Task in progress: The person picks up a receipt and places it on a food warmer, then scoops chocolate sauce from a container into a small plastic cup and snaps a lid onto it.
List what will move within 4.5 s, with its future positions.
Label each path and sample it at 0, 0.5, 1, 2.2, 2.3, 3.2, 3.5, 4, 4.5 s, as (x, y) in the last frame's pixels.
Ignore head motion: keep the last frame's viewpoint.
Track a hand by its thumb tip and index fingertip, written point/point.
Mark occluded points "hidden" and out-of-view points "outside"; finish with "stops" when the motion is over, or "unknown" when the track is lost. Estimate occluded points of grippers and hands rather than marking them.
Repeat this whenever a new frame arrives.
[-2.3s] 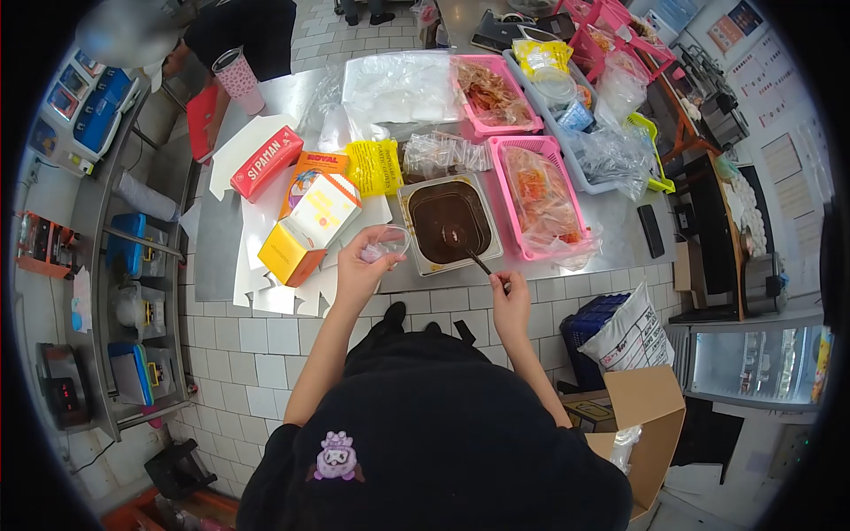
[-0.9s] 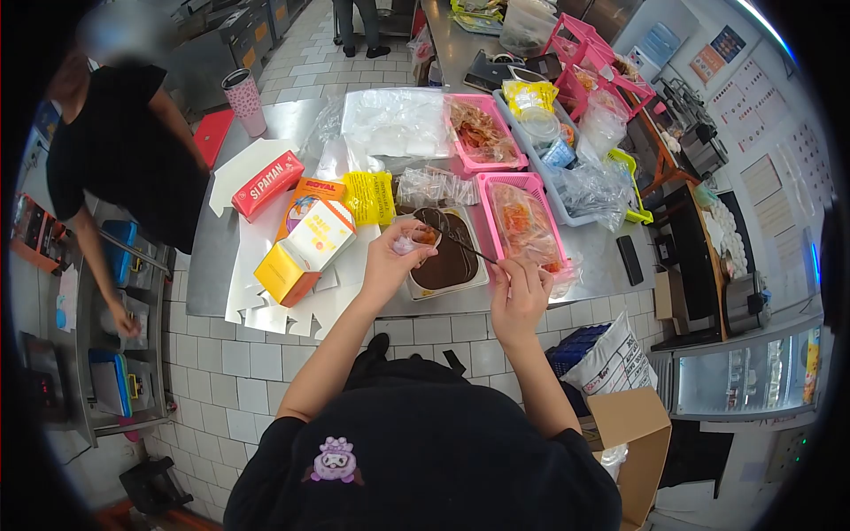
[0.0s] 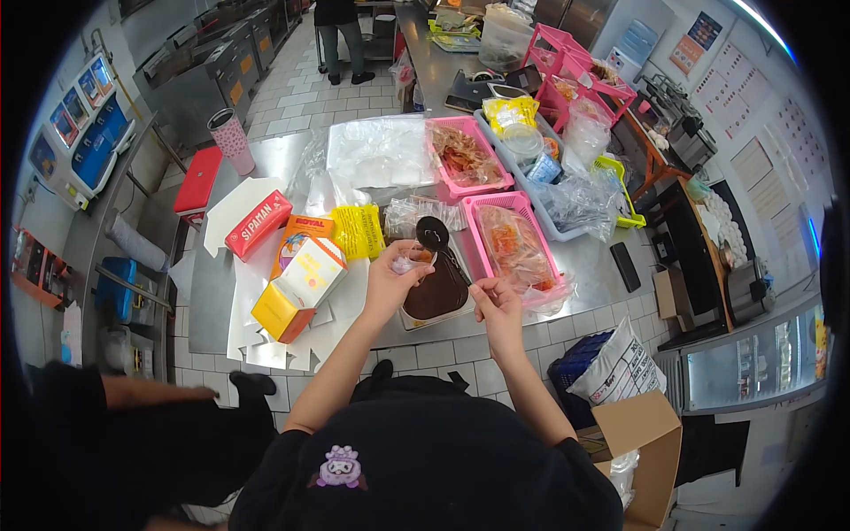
black ladle: (450, 258) (464, 264) hidden hidden (461, 300) stops
small clear plastic sauce bag: (420, 259) (418, 240) (431, 249) (430, 269) (440, 274) (467, 293) (457, 303) (446, 317) (434, 324)
bunch of empty clear plastic bags: (401, 265) (397, 250) (410, 253) (408, 263) (418, 269) (430, 293) (409, 298) (399, 318) (397, 321)
left hand: (431, 269)/(421, 248) (423, 254)/(416, 232) (433, 264)/(430, 240) (430, 284)/(433, 253) (437, 295)/(443, 263) (457, 309)/(451, 273) (432, 292)/(434, 291) (431, 309)/(426, 313) (422, 313)/(417, 315)
right hand: (473, 288)/(475, 288) (489, 282)/(491, 282) (442, 241)/(457, 228) (501, 275)/(579, 247) (545, 328)/(604, 275) (479, 330)/(490, 325) (484, 324)/(487, 311) (467, 322)/(467, 303) (451, 331)/(446, 319)

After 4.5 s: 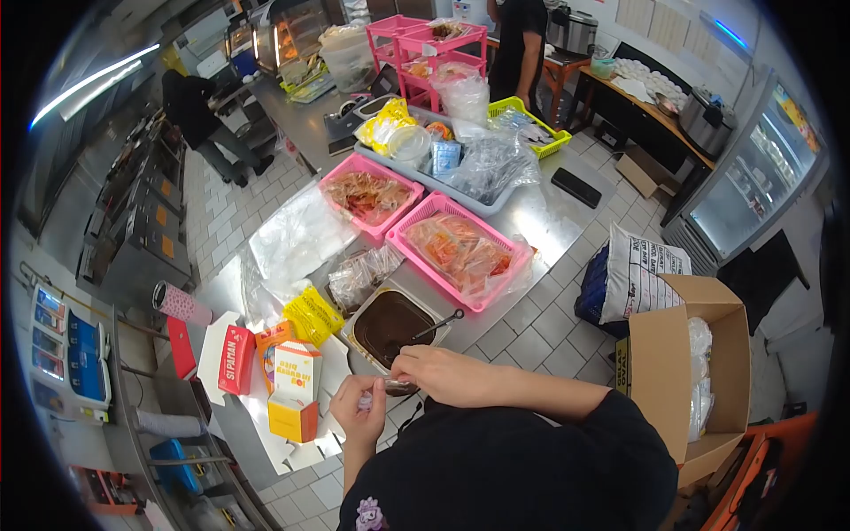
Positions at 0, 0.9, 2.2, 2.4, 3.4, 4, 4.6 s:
small clear plastic sauce bag: (396, 385) (329, 283) hidden hidden hidden hidden hidden
bunch of empty clear plastic bags: (365, 400) (390, 452) (341, 411) (340, 416) (351, 397) (345, 399) (347, 405)
left hand: (382, 380)/(378, 385) (412, 450)/(408, 450) (350, 394)/(354, 387) (353, 402)/(354, 393) (361, 391)/(353, 391) (367, 391)/(358, 389) (369, 398)/(342, 372)
right hand: (413, 383)/(402, 375) (316, 269)/(324, 268) (368, 396)/(360, 381) (374, 398)/(372, 394) (378, 387)/(383, 383) (375, 387)/(378, 379) (383, 402)/(377, 392)

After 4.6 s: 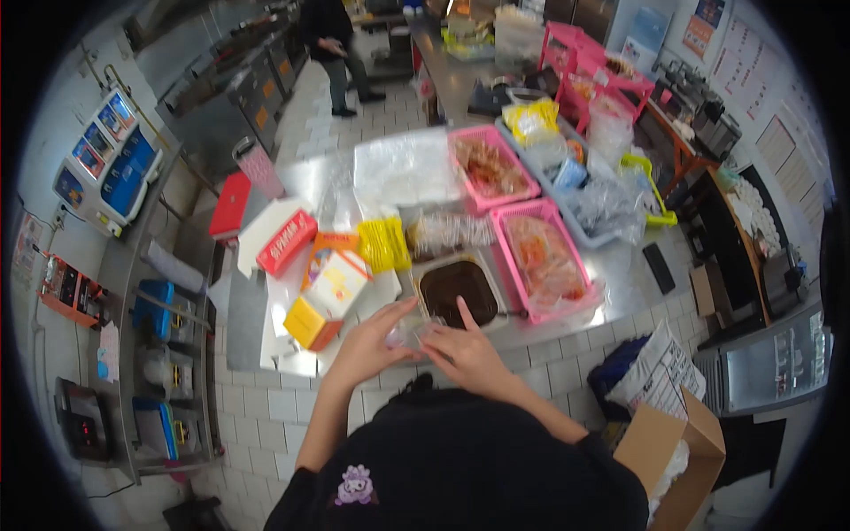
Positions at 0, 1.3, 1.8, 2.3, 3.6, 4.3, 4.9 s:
black ladle: (494, 315) (469, 319) (484, 307) (469, 292) (477, 320) (489, 314) (498, 310)
small clear plastic sauce bag: (416, 333) (404, 310) (427, 293) (434, 285) (423, 300) (415, 338) (424, 325)
bunch of empty clear plastic bags: (396, 339) (381, 319) (407, 302) (412, 293) (400, 311) (382, 340) (382, 331)
left hand: (419, 342)/(410, 305) (410, 326)/(397, 300) (432, 310)/(422, 288) (442, 299)/(430, 277) (430, 314)/(415, 290) (407, 333)/(410, 329) (408, 321)/(408, 320)
right hand: (429, 352)/(429, 341) (494, 341)/(495, 340) (510, 334)/(510, 334) (503, 328)/(504, 321) (487, 325)/(490, 315) (433, 334)/(433, 328) (442, 325)/(446, 324)

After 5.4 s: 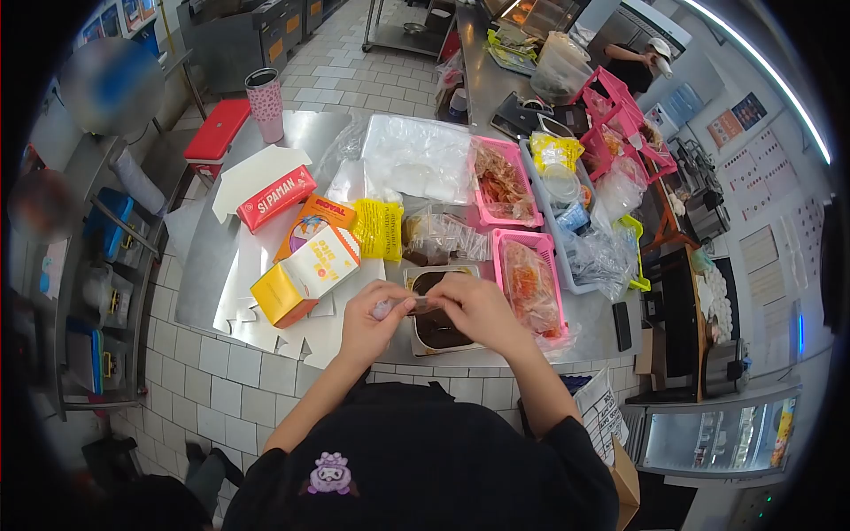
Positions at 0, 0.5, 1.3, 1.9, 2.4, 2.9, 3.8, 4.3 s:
small clear plastic sauce bag: (421, 305) (457, 212) hidden hidden hidden hidden hidden hidden
small clear plastic sauce bag: hidden hidden (399, 357) (383, 358) (399, 368) (408, 358) (425, 347) (413, 348)
bunch of empty clear plastic bags: (382, 309) (374, 377) (370, 349) (371, 375) (376, 359) (374, 351) (392, 344) (379, 338)
left hand: (412, 303)/(411, 294) (392, 361)/(389, 364) (396, 349)/(392, 331) (388, 353)/(391, 353) (399, 365)/(396, 359) (405, 353)/(404, 348) (413, 355)/(406, 345) (402, 346)/(393, 337)
right hand: (437, 305)/(442, 299) (464, 208)/(467, 207) (411, 345)/(412, 344) (392, 376)/(393, 370) (412, 363)/(415, 359) (416, 360)/(422, 358) (434, 351)/(439, 349) (434, 359)/(431, 352)

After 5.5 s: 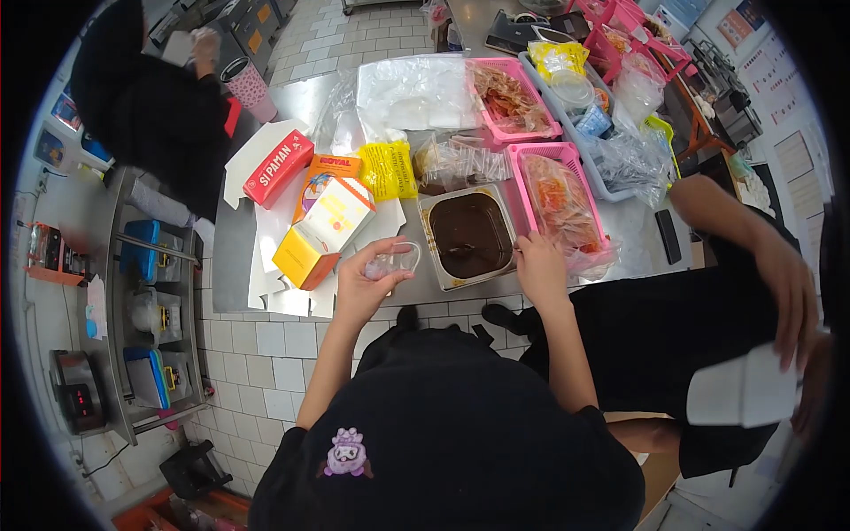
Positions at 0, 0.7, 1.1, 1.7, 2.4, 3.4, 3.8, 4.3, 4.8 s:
black ladle: (486, 250) (467, 237) (485, 247) (500, 262) (522, 234) (521, 241) (504, 220) (467, 270) hidden
small clear plastic sauce bag: (404, 256) (401, 225) (401, 219) (429, 224) (468, 222) (476, 222) (469, 215) (429, 226) (441, 280)
bunch of empty clear plastic bags: (376, 269) (376, 231) (375, 225) (401, 230) (443, 223) (453, 225) (448, 220) (405, 235) (396, 265)
left hand: (411, 276)/(404, 242) (406, 243)/(402, 212) (407, 239)/(402, 210) (431, 243)/(427, 211) (475, 233)/(469, 209) (490, 234)/(477, 212) (485, 230)/(471, 201) (437, 245)/(429, 217) (429, 265)/(435, 259)
right hand: (518, 254)/(520, 249) (494, 258)/(498, 255) (515, 274)/(519, 273) (525, 288)/(528, 291) (560, 269)/(566, 269) (569, 272)/(571, 267) (543, 261)/(542, 262) (492, 276)/(500, 269) (463, 284)/(465, 279)

